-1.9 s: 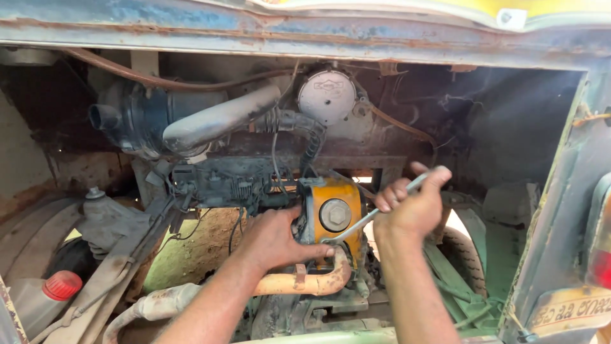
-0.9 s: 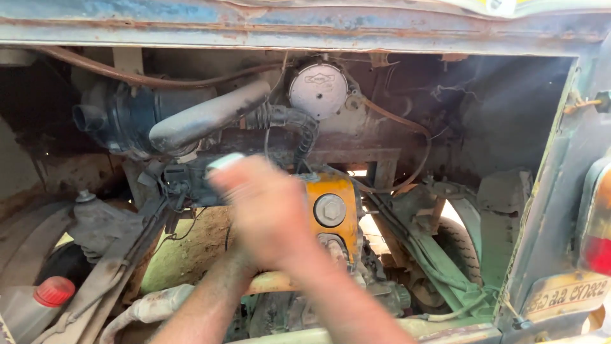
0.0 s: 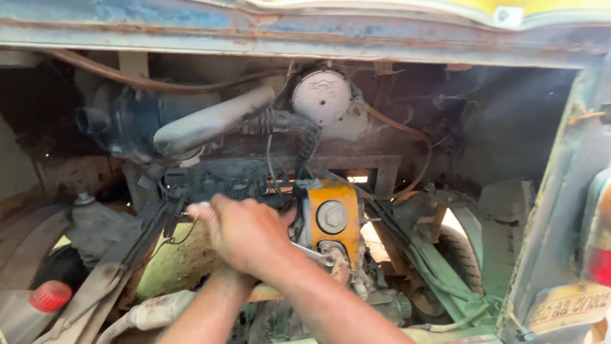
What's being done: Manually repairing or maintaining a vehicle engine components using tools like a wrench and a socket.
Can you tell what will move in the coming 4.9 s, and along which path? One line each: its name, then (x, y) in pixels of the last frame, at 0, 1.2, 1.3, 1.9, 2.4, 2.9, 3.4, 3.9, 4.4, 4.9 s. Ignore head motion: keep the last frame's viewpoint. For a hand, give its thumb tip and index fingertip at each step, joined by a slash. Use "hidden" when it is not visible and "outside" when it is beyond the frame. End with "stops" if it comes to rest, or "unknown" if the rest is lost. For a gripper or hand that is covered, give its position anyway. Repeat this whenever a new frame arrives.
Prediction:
silver double-ended ring wrench: (301, 249) (451, 281) (455, 282) (453, 275) (502, 324) (429, 258) (431, 266) (414, 214) (407, 217) (435, 264)
left hand: (319, 247)/(304, 217) (332, 276)/(343, 265) (325, 277)/(349, 266) (334, 272)/(353, 266) (320, 273)/(348, 267) (348, 281)/(355, 265) (364, 270)/(372, 261) (363, 272)/(365, 257) (360, 270)/(359, 262) (373, 268)/(372, 258)
right hand: (194, 214)/(218, 224) (454, 276)/(434, 283) (458, 275)/(435, 280) (457, 273)/(438, 280) (520, 304)/(500, 312) (483, 230)/(478, 228) (466, 252)/(463, 244) (405, 220)/(395, 219) (396, 235)/(389, 230) (443, 247)/(429, 249)

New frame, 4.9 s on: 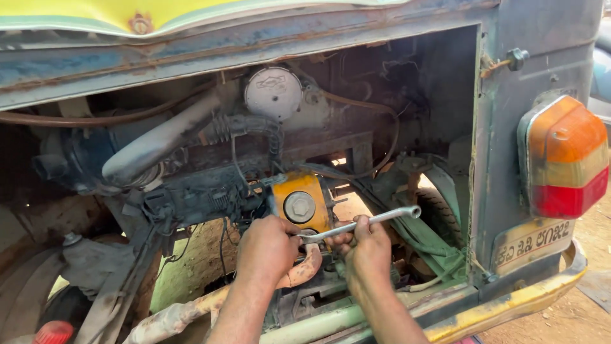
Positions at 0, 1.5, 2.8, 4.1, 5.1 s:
silver double-ended ring wrench: (355, 226) (319, 189) (349, 225) (335, 184) (350, 228)
left hand: (299, 242)/(300, 234) (300, 249)/(301, 245) (293, 247)/(298, 241) (295, 249)/(298, 242) (294, 256)/(297, 246)
right hand: (360, 209)/(349, 213) (312, 183)/(311, 179) (360, 203)/(355, 199) (326, 192)/(328, 180) (368, 200)/(361, 198)

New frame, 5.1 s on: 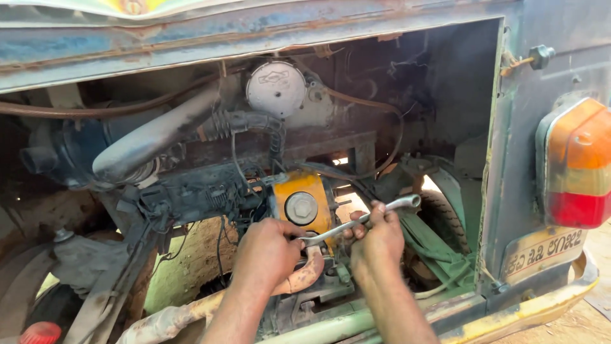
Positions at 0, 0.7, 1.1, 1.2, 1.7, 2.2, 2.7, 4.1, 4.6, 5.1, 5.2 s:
silver double-ended ring wrench: (357, 222) (358, 200) (355, 196) (361, 215) (357, 198) (326, 179) (252, 170) hidden (372, 221) (291, 162) (272, 163)
left hand: (301, 244)/(305, 236) (309, 245)/(312, 236) (304, 237)/(305, 225) (302, 240)/(304, 229) (307, 238)/(308, 228) (300, 242)/(299, 239) (301, 242)/(301, 233) (292, 218)/(291, 217) (290, 238)/(297, 223) (303, 238)/(304, 230) (306, 239)/(304, 231)
right hand: (376, 195)/(369, 193) (364, 188)/(360, 179) (374, 179)/(362, 168) (387, 191)/(373, 182) (374, 176)/(360, 171) (325, 163)/(317, 162) (272, 172)/(273, 171) unknown

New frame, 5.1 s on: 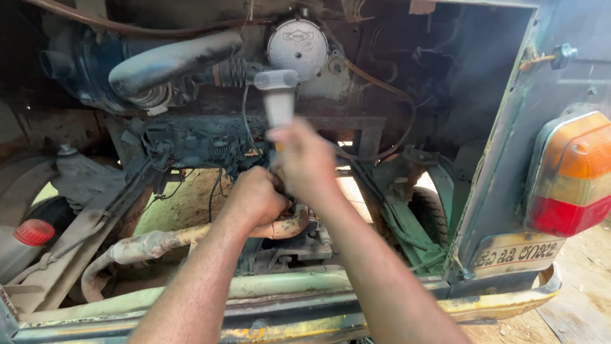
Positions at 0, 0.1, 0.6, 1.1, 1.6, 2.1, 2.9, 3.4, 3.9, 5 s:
silver double-ended ring wrench: (280, 129) (261, 127) (259, 135) (350, 168) (375, 187) (379, 222) (375, 219) (373, 215) (373, 211) (387, 213)
left hand: (281, 205)/(284, 198) (283, 205)/(283, 199) (283, 200)/(282, 195) (286, 204)/(291, 196) (292, 209)/(290, 198) (286, 204)/(279, 199) (283, 191)/(291, 181) (278, 197)/(273, 198) (289, 198)/(283, 198) unknown
right hand: (286, 133)/(282, 132) (264, 133)/(264, 132) (275, 153)/(269, 142) (333, 173)/(334, 164) (382, 178)/(376, 174) (379, 216)/(375, 213) (372, 217)/(365, 213) (370, 213)/(365, 209) (370, 210)/(365, 206) (383, 211)/(380, 208)

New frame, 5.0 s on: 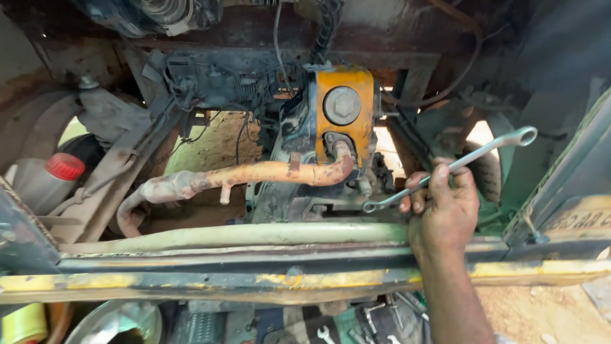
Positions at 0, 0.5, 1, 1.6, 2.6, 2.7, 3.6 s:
silver double-ended ring wrench: (447, 169) (445, 162) (421, 135) (416, 133) (413, 161) (416, 173) (334, 90)
right hand: (443, 167)/(439, 163) (439, 159)/(435, 155) (412, 131)/(421, 127) (408, 136)/(416, 130) (483, 130)/(456, 146) (472, 156)/(449, 161) (319, 92)/(306, 88)

